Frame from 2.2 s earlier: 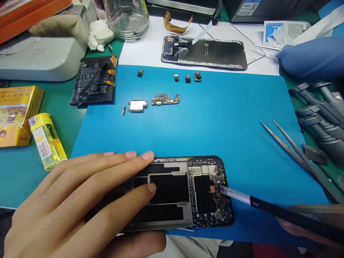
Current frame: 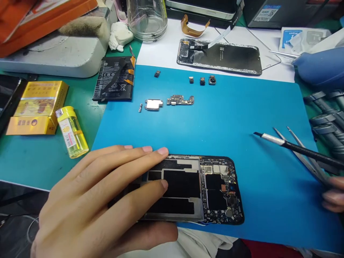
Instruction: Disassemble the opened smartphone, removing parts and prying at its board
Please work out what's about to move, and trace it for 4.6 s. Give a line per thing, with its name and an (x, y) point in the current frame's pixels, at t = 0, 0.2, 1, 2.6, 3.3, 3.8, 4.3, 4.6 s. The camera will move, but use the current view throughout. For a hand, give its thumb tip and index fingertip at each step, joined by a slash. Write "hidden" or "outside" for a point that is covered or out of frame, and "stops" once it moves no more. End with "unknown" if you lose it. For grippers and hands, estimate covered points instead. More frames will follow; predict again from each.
opened smartphone frame with circuit board: (184, 190) (185, 189) (192, 195) (212, 184) (199, 188) (194, 164) (226, 175) (227, 175)
left hand: (161, 206)/(163, 184) (164, 216)/(161, 185) (172, 235)/(165, 186) unknown

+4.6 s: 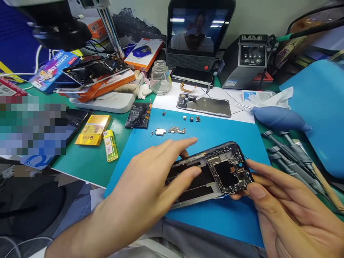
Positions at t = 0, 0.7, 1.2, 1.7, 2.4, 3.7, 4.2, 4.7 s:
opened smartphone frame with circuit board: (200, 178) (201, 201) (205, 193) (201, 194) (211, 195) (217, 201) (217, 200) (220, 196)
left hand: (198, 170)/(199, 145) (220, 176)/(226, 164) (200, 159)/(203, 147) (195, 155)/(218, 161) (200, 168)/(214, 167) (218, 185)/(222, 174) unknown
right hand: (241, 182)/(252, 159) (264, 188)/(262, 167) (253, 183)/(267, 157) (270, 175)/(262, 163) (260, 178)/(248, 167) (265, 179)/(250, 176) (260, 179)/(247, 170) (260, 180)/(249, 170)

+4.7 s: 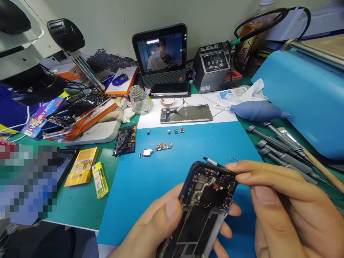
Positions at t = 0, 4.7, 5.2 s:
left hand: (183, 188)/(224, 187) (180, 175)/(209, 168) (178, 183)/(200, 180)

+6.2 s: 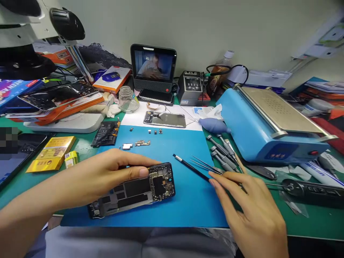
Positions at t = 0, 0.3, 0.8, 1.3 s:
opened smartphone frame with circuit board: (133, 191) (140, 181) (142, 189) (143, 188)
left hand: (153, 169)/(159, 164) (163, 181)/(162, 159) (145, 206)/(157, 170) (143, 202)/(154, 171)
right hand: (215, 182)/(212, 174) (214, 184)/(212, 179) (227, 195)/(223, 184) (276, 189)/(267, 181)

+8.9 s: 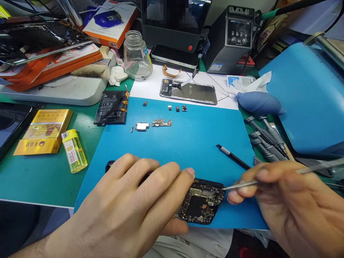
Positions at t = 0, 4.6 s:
opened smartphone frame with circuit board: (168, 193) (172, 185)
left hand: (187, 209)/(189, 171) (170, 184)/(194, 173)
right hand: (287, 175)/(263, 184) outside/(309, 203)

